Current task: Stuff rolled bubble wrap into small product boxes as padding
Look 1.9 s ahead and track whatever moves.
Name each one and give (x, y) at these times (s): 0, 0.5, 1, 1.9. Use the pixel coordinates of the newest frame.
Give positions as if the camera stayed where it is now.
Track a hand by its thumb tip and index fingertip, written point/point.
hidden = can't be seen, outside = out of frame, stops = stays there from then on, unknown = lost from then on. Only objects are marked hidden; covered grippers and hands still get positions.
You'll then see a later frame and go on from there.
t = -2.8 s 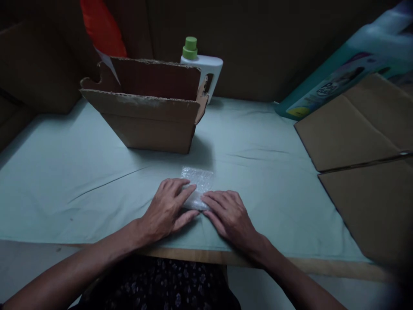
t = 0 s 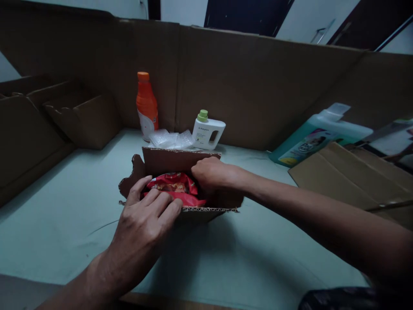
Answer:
cardboard box with red packet: (181, 188) (183, 188) (200, 172) (284, 199)
bubble wrap strip: hidden (208, 189) (227, 168) (310, 208)
left hand: (171, 206)/(177, 208) (139, 207)/(132, 180) (175, 195)/(167, 176) (239, 189)/(241, 175)
right hand: (194, 185)/(195, 187) (242, 178)/(236, 171) (227, 202)/(228, 195) (290, 239)/(300, 227)

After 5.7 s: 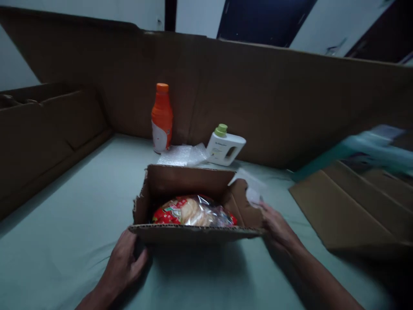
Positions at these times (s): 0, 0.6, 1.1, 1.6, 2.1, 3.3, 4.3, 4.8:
cardboard box with clear snack bag: (197, 211) (192, 191) (200, 183) stops
bubble wrap strip: (250, 186) (259, 202) (254, 211) outside outside outside outside (198, 294)
left hand: (144, 243)/(146, 233) (162, 220)/(157, 211) (164, 217)/(158, 202) outside/(219, 257) outside unknown
right hand: (250, 203)/(246, 199) (228, 233)/(222, 205) (261, 206)/(254, 203) outside (215, 217)/(209, 218) (203, 280)/(191, 257) outside outside

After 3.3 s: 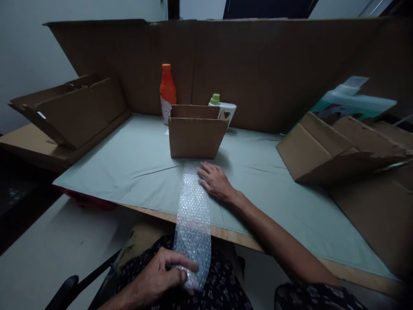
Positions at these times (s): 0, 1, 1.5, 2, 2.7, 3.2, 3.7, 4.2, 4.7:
bubble wrap strip: (194, 222) (195, 188) (194, 180) (198, 176) (200, 174) (203, 183) (243, 111) (208, 116) (183, 120)
left hand: (187, 273)/(194, 268) (181, 215)/(191, 206) (187, 198)/(191, 187) (193, 185)/(194, 174) (191, 175)/(196, 162) (192, 147)/(197, 128) (181, 136)/(187, 133) (181, 136)/(187, 133) (176, 143)/(167, 127)
right hand: (200, 185)/(192, 174) (204, 217)/(199, 208) (203, 203)/(198, 198) (203, 191)/(199, 184) (206, 180)/(202, 171) (210, 183)/(205, 179) (252, 113)/(248, 106) (179, 124)/(180, 126) (227, 135)/(231, 128)

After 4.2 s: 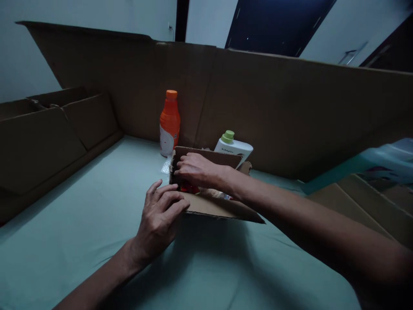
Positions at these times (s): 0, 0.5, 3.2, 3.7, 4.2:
cardboard box with clear snack bag: (210, 189) outside stops
cardboard box with white carton: (39, 145) (39, 145) (39, 145) (12, 178) (161, 232)
bubble wrap strip: (224, 179) (184, 170) hidden hidden hidden
left hand: (180, 205)/(190, 205) (170, 207)/(160, 178) (45, 156)/(33, 136) outside (111, 275)/(69, 226)
right hand: (178, 174)/(179, 176) (251, 208)/(252, 191) unknown

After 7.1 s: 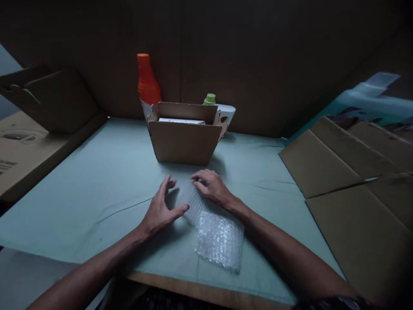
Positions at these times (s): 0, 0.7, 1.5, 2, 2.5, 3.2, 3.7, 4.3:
bubble wrap strip: (215, 228) (181, 242) (183, 239) (179, 233) (179, 207) (180, 212) (179, 215) (178, 220)
left hand: (182, 202)/(171, 177) (168, 184)/(173, 182) (180, 236)/(184, 216) (180, 236)/(183, 219) (171, 255)/(175, 237) (167, 234)/(172, 222) (168, 235)/(173, 223) (164, 226)/(168, 214)
right hand: (195, 182)/(189, 181) (218, 305)/(202, 280) (186, 180)/(182, 172) (196, 299)/(177, 291) (185, 226)/(185, 204) (191, 245)/(188, 231) (191, 245)/(184, 230) (186, 239)/(181, 222)

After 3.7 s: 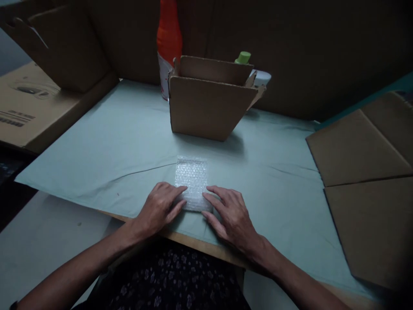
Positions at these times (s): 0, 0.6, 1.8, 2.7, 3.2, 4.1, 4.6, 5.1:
cardboard box with white carton: (211, 102) (211, 102) (215, 103) (209, 154) (206, 152) (225, 139) (209, 139) (314, 158)
bubble wrap strip: (192, 184) (190, 189) (217, 185) (247, 162) (239, 159) (282, 131) (263, 135) (391, 170)
left hand: (183, 199)/(188, 189) (179, 191)/(183, 181) (197, 90)/(202, 85) (168, 163)/(179, 160) (171, 162)/(181, 157) (188, 153)/(183, 132) (175, 158)/(170, 139) (267, 140)/(272, 123)
right hand: (204, 210)/(200, 196) (200, 204)/(197, 189) (225, 191)/(221, 186) (263, 159)/(258, 167) (249, 157)/(233, 159) (257, 170)/(259, 150) (244, 169)/(245, 150) (325, 194)/(368, 182)

